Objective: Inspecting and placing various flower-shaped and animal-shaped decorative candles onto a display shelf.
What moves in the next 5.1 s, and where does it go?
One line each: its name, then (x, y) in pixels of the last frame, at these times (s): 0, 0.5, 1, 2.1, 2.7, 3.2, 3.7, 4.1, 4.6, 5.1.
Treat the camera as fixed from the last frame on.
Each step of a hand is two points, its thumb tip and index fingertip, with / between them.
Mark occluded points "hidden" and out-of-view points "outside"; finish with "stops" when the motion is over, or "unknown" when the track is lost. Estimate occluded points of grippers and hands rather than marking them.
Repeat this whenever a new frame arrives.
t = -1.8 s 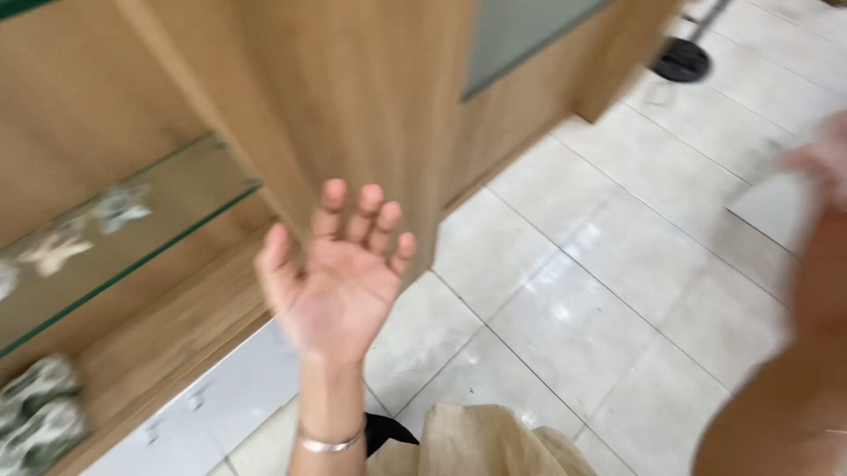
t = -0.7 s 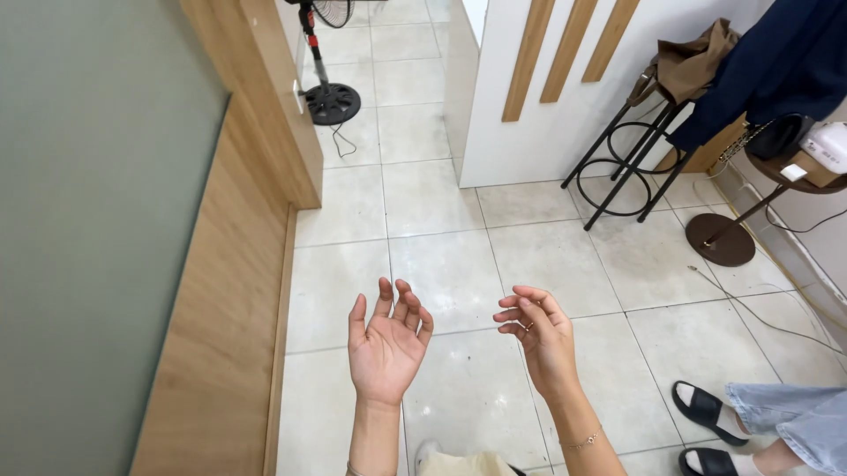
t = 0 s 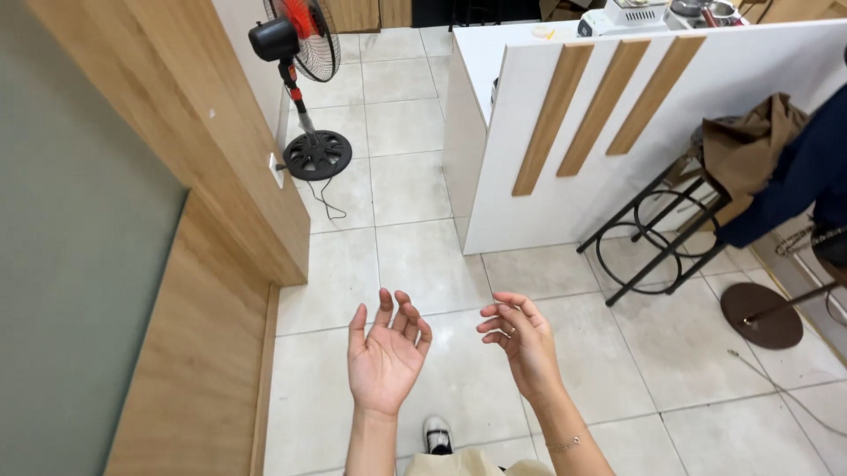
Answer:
left hand: (362, 307)/(382, 296) (366, 124)/(378, 114) (374, 34)/(385, 27) outside outside outside outside outside outside outside
right hand: (506, 306)/(496, 296) (472, 131)/(465, 129) (460, 57)/(456, 58) outside outside outside outside outside outside outside

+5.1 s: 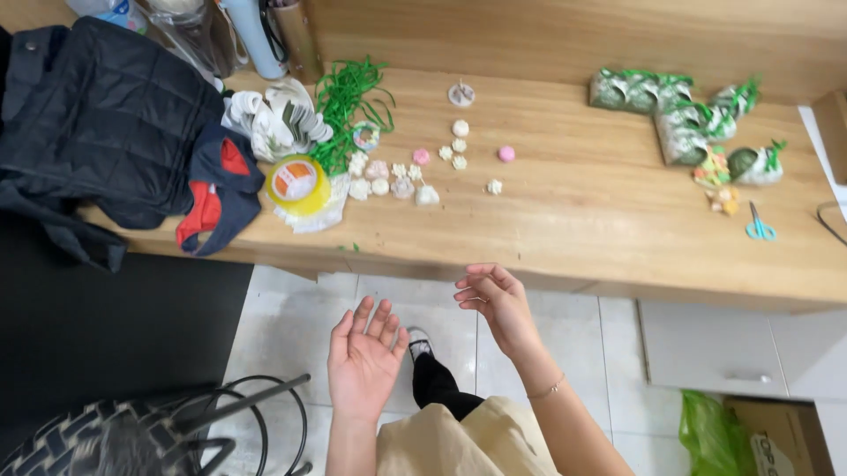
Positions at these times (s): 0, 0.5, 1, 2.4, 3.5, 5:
pale grey rose-shaped candle: (402, 188) (402, 188) (412, 185) (403, 116) (404, 121) (419, 133)
left hand: (345, 315)/(365, 301) (338, 228)/(352, 221) (334, 215)/(349, 210) (409, 137)/(390, 114) (419, 147)/(399, 109) (416, 159)/(396, 115)
right hand: (478, 275)/(470, 269) (427, 203)/(435, 178) (409, 194)/(411, 181) (458, 129)/(426, 111) (482, 138)/(450, 105) (468, 164)/(444, 140)

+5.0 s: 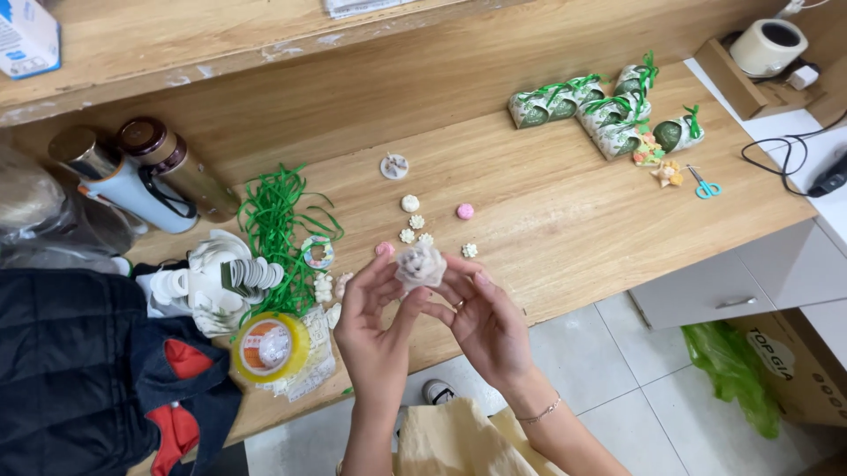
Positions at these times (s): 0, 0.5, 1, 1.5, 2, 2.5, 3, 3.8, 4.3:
pale grey rose-shaped candle: (421, 264) (401, 272) (392, 274) (410, 316) outside outside outside hidden hidden
left hand: (428, 293)/(388, 253) (371, 280)/(391, 250) (366, 267)/(390, 242) (362, 335)/(404, 290) (408, 460)/(317, 470) outside outside unknown
right hand: (484, 276)/(444, 255) (450, 321)/(426, 288) (427, 333)/(423, 296) (483, 283)/(451, 267) (387, 400)/(335, 431) outside outside unknown

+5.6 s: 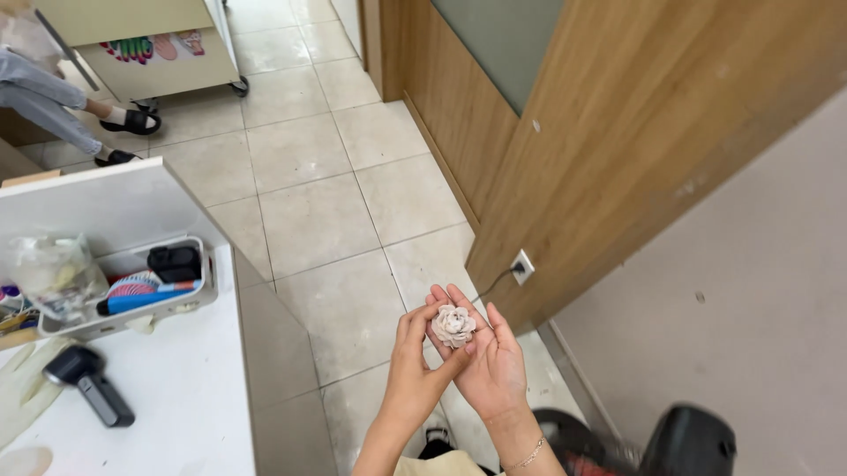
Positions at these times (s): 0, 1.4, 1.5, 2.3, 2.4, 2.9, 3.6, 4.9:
pale grey rose-shaped candle: (453, 325) (349, 59) (343, 40) outside outside outside outside outside
left hand: (469, 347)/(444, 304) (357, 68)/(342, 48) (351, 50)/(336, 29) outside outside outside outside outside
right hand: (490, 307)/(448, 286) (376, 59)/(355, 61) (371, 43)/(350, 45) outside outside outside outside outside

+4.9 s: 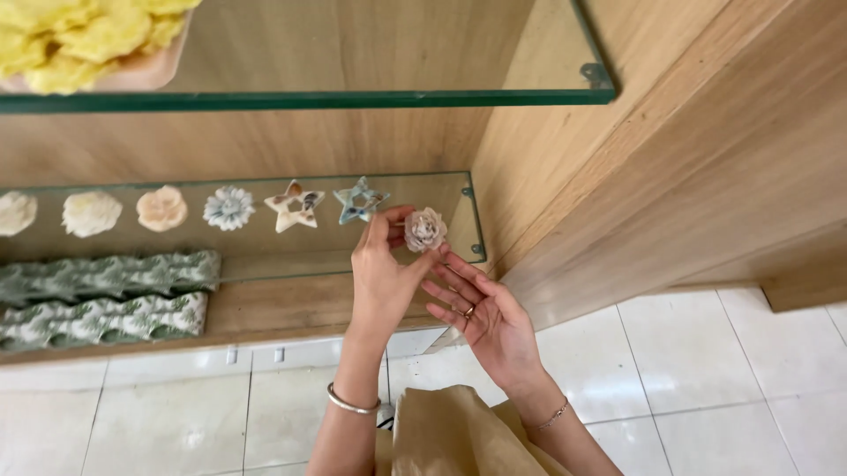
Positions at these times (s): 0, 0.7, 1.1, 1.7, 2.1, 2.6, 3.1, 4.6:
pale grey rose-shaped candle: (425, 230) (410, 184) (409, 180) hidden hidden hidden hidden hidden
left hand: (441, 246)/(410, 211) (425, 197)/(397, 167) (424, 194)/(390, 159) (545, 359)/(532, 318) (785, 443)/(795, 423) outside outside outside
right hand: (484, 275)/(447, 256) (479, 284)/(443, 267) (480, 287)/(444, 270) (624, 365)/(589, 346) outside outside outside outside

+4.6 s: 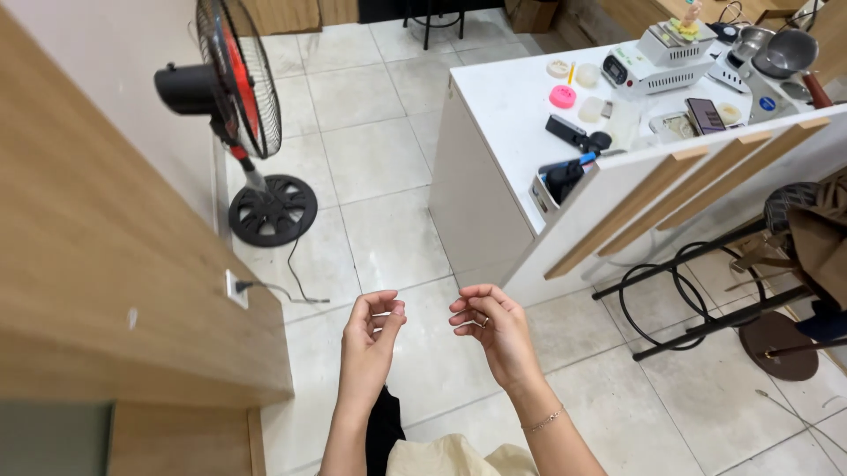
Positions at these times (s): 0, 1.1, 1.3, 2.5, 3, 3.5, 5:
left hand: (400, 307)/(396, 297) (382, 4)/(379, 1) outside outside outside outside outside
right hand: (477, 298)/(464, 295) outside outside outside outside outside outside

